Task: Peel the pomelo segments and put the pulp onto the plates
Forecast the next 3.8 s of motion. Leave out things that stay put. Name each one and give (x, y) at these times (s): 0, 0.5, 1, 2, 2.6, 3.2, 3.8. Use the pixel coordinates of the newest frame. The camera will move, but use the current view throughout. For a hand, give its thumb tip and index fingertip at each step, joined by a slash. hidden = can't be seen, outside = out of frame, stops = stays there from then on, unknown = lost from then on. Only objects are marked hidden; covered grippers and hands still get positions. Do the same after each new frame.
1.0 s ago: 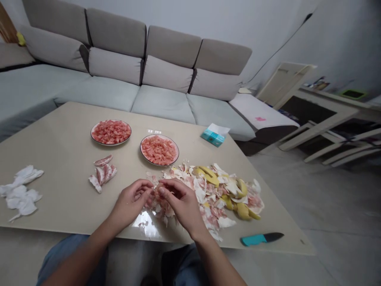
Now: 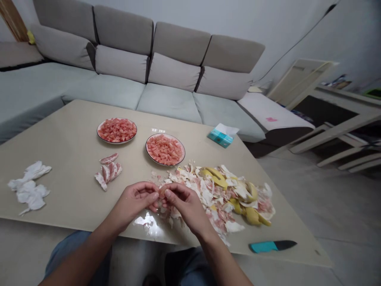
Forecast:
pink pomelo pulp piece: (162, 193) (162, 189) (161, 190) (162, 189) (162, 190) (166, 188) (172, 185)
left hand: (160, 194)/(160, 192) (157, 190)/(156, 189) (157, 188)/(158, 184) (158, 188)/(158, 195) (161, 192)/(161, 197) (151, 182)/(151, 181) (180, 139)/(178, 140)
right hand: (165, 191)/(161, 192) (168, 186)/(164, 187) (166, 187)/(161, 187) (166, 185)/(163, 187) (166, 184)/(163, 187) (171, 182)/(169, 181) (170, 187)/(171, 184)

